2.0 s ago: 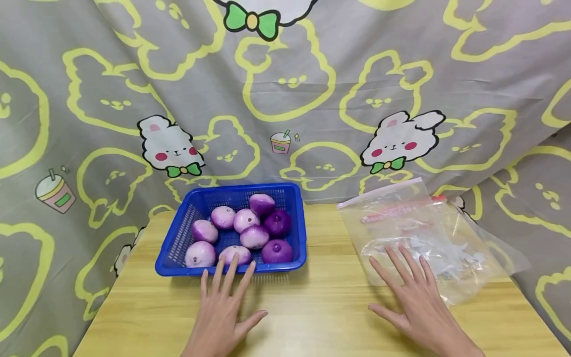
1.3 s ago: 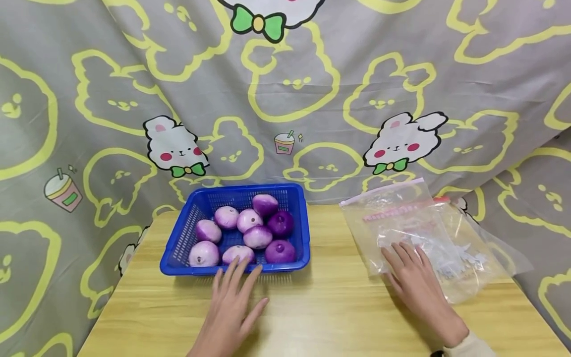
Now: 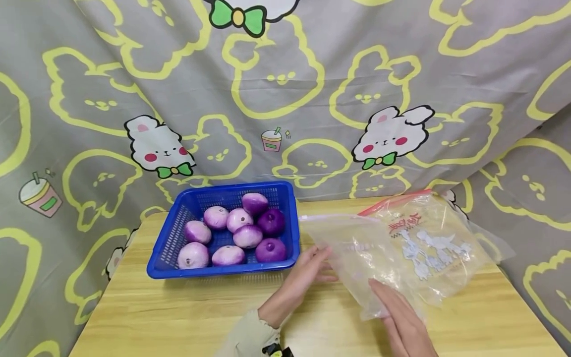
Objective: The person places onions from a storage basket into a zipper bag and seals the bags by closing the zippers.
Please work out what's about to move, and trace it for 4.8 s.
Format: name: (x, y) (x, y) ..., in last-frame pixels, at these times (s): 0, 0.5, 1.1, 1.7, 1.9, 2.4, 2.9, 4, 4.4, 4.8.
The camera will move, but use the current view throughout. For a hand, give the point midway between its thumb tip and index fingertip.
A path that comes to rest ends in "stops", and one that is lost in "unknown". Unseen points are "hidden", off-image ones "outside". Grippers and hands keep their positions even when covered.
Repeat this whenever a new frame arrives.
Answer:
clear zipper bag with pink zip: (361, 260) (362, 269) (347, 254) (342, 254) (341, 258) (371, 240) (326, 256) (334, 263) (332, 254) (326, 222)
left hand: (334, 251) (337, 252) (324, 240) (326, 244) (327, 247) (289, 220) (299, 226) (302, 231) (303, 245) (309, 244)
right hand: (379, 300) (355, 308) (347, 208) (364, 193) (374, 198) (389, 208) (324, 239) (333, 247) (341, 251) (344, 243)

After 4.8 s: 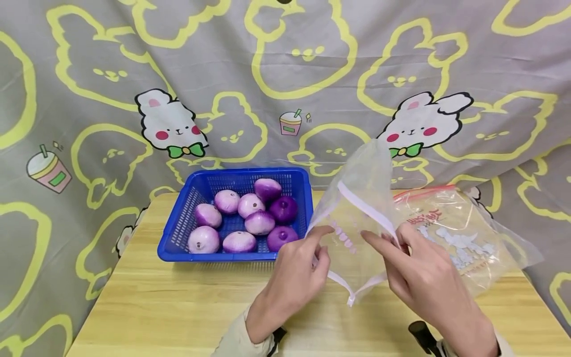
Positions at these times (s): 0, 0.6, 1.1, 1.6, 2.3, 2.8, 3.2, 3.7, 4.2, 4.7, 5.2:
clear zipper bag with pink zip: (357, 220) (353, 228) (357, 228) (362, 245) (379, 270) (385, 273) (381, 273) stops
left hand: (331, 240) (314, 248) (324, 247) (315, 257) (336, 266) (340, 265) (328, 250) (291, 223) (267, 218) (262, 222) (262, 223)
right hand: (379, 245) (403, 237) (386, 235) (404, 248) (384, 261) (398, 257) (397, 254) (395, 254) (391, 257) stops

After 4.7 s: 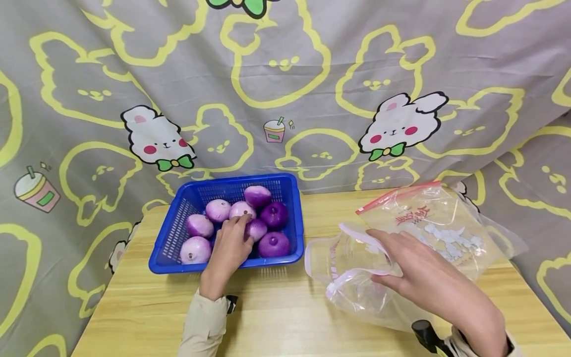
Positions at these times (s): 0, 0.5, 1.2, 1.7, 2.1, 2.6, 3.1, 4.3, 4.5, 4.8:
clear zipper bag with pink zip: (361, 276) (361, 274) (358, 266) (357, 262) (356, 259) stops
purple and white onion: (255, 230) (255, 230) (251, 219) (256, 211) (266, 212) (301, 236) (312, 243) (388, 279) stops
left hand: (251, 228) (251, 229) (245, 217) (249, 212) (256, 216) (286, 239) (302, 247) (303, 255) (300, 251) (291, 243)
right hand: (371, 258) (370, 255) (372, 247) (376, 247) (379, 247) (377, 246) (378, 248) (384, 248) stops

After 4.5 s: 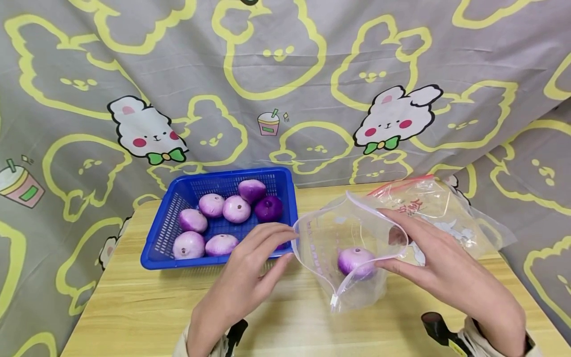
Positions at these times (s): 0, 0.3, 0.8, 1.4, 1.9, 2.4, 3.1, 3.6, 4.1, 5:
clear zipper bag with pink zip: (348, 251) (348, 251) (353, 251) (368, 251) (371, 252) (372, 254) (368, 256) stops
dark purple onion: (270, 240) (270, 240) (270, 240) (270, 240) (270, 240) (275, 240) (274, 240) (272, 238) (268, 236) (268, 226)
left hand: (296, 246) (286, 238) (274, 227) (270, 226) (272, 228) (275, 232) (274, 234) (271, 230) (270, 228) (269, 220)
right hand: (380, 242) (380, 240) (384, 238) (396, 239) (398, 241) (398, 241) (391, 243) stops

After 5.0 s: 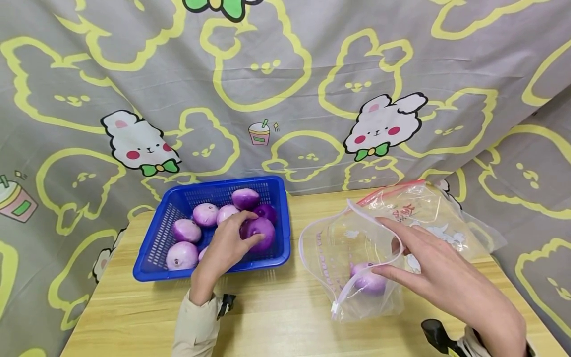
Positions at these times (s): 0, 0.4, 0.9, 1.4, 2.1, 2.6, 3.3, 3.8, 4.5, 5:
dark purple onion: (259, 234) (259, 228) (260, 222) (277, 226) (312, 243) (308, 249) (371, 262) stops
left hand: (260, 227) (261, 223) (261, 219) (277, 230) (313, 251) (317, 256) (312, 254) (297, 246) (264, 225) (244, 225)
right hand: (375, 247) (374, 247) (372, 245) (370, 246) (367, 251) (364, 251) (369, 246) stops

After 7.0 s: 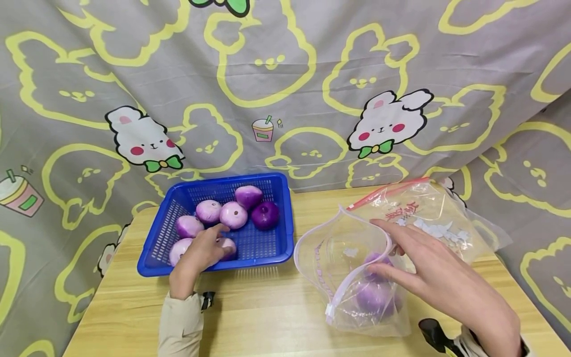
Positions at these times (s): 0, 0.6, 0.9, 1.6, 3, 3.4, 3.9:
pale purple and white onion: (222, 249) (226, 242) (226, 242) (230, 237) (241, 230) (250, 233) (264, 239)
left hand: (230, 239) (234, 235) (235, 234) (237, 231) (250, 227) (257, 229) (272, 238)

